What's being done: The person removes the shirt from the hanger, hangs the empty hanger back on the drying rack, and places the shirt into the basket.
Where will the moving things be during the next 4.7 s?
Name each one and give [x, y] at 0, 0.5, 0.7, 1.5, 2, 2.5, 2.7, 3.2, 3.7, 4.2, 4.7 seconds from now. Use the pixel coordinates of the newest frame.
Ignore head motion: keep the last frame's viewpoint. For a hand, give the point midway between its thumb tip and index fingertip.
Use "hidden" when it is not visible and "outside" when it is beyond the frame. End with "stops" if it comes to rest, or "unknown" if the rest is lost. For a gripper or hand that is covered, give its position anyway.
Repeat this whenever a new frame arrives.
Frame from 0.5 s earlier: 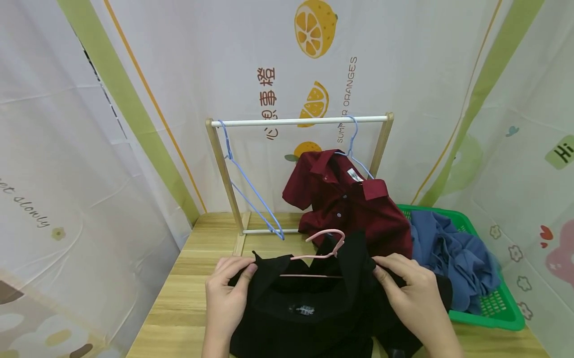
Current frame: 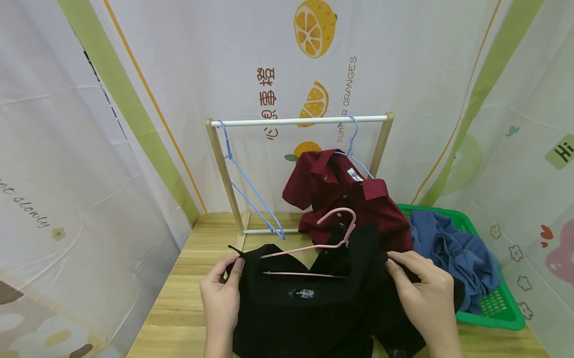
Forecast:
black shirt: [318, 308] [322, 306] [324, 309] [331, 309] [333, 311] [324, 316] [325, 316] [325, 317] stops
pink hanger: [330, 252] [329, 245] [324, 250] [310, 263] [307, 266] [311, 272] [311, 273] [305, 272] [306, 271] [298, 271] [279, 275]
left hand: [238, 257] [234, 265] [230, 263] [270, 269] [270, 271] [275, 277] [275, 277] [263, 277] [260, 275] [250, 276] [229, 280]
right hand: [382, 259] [394, 255] [387, 256] [364, 264] [354, 259] [337, 272] [338, 273] [346, 271] [351, 268] [359, 277] [368, 279]

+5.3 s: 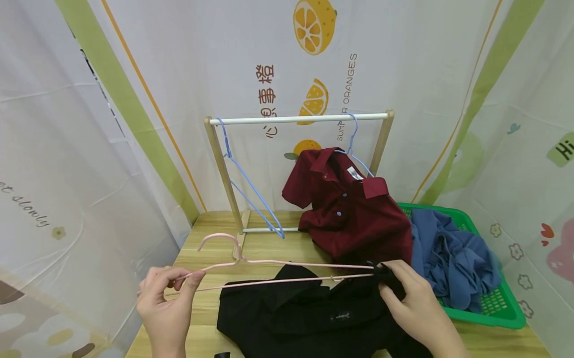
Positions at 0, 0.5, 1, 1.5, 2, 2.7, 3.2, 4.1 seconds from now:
pink hanger: [256, 270] [252, 268] [263, 265] [270, 266] [269, 265] [289, 272] [329, 254] [360, 190]
left hand: [194, 275] [178, 272] [203, 269] [207, 268] [209, 268] [233, 270] [231, 245] [208, 158]
right hand: [373, 275] [357, 283] [344, 307] [355, 285] [387, 265] [383, 286] [431, 283] [443, 247]

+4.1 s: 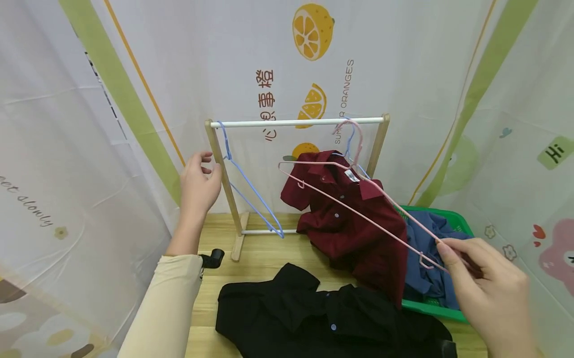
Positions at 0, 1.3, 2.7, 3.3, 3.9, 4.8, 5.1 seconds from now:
pink hanger: [357, 191] [314, 166] [295, 177] stops
left hand: [209, 159] [215, 166] [215, 166] [215, 166] [215, 172] [248, 258] [255, 295]
right hand: [437, 246] [352, 201] [328, 209] [331, 207] [334, 205] [345, 270] [358, 308]

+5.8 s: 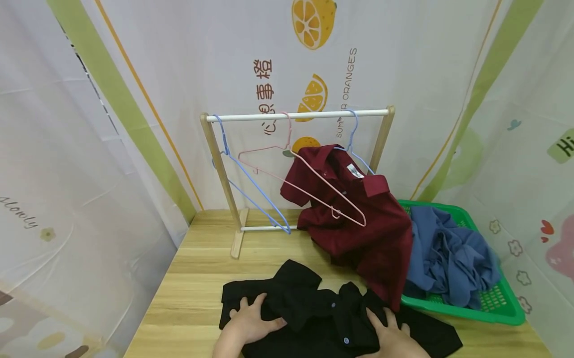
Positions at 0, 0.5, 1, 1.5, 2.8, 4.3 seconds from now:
black shirt: [319, 319] [321, 317] [313, 316] [310, 314] [312, 304] [485, 197]
left hand: [273, 308] [291, 313] [290, 322] [292, 322] [301, 300] [456, 197]
right hand: [358, 333] [331, 330] [310, 330] [308, 329] [319, 304] [506, 210]

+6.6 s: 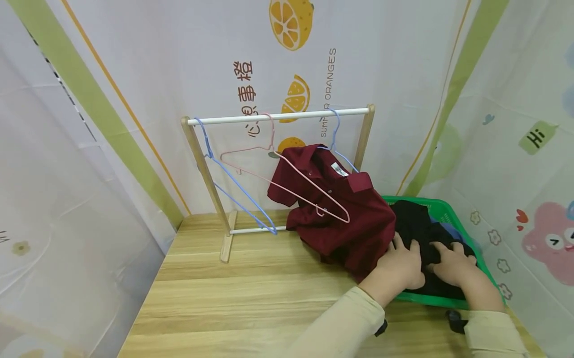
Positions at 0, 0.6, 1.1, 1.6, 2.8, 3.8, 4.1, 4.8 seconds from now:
black shirt: [429, 247] [429, 253] [439, 265] stops
dark red shirt: [337, 212] [337, 212] [337, 212] [337, 212] [338, 220] [331, 220] [332, 219] [341, 232]
left hand: [416, 257] [419, 245] [397, 211] [338, 167] [240, 125] [237, 125] unknown
right hand: [428, 255] [426, 222] [413, 207] [379, 202] [360, 202] [364, 200] [366, 198] [391, 212]

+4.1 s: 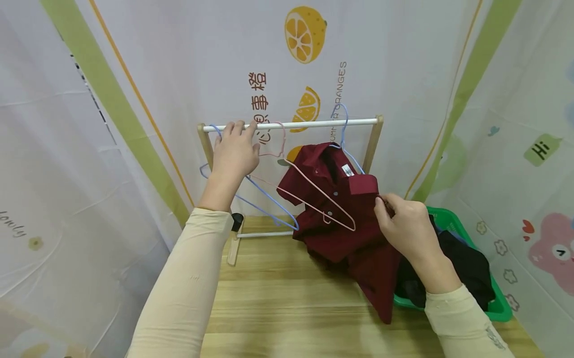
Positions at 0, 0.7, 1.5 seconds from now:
dark red shirt: [347, 218] [359, 226] [393, 247]
blue hanger: [343, 148] [353, 157] [393, 165]
right hand: [374, 203] [399, 216] [476, 246]

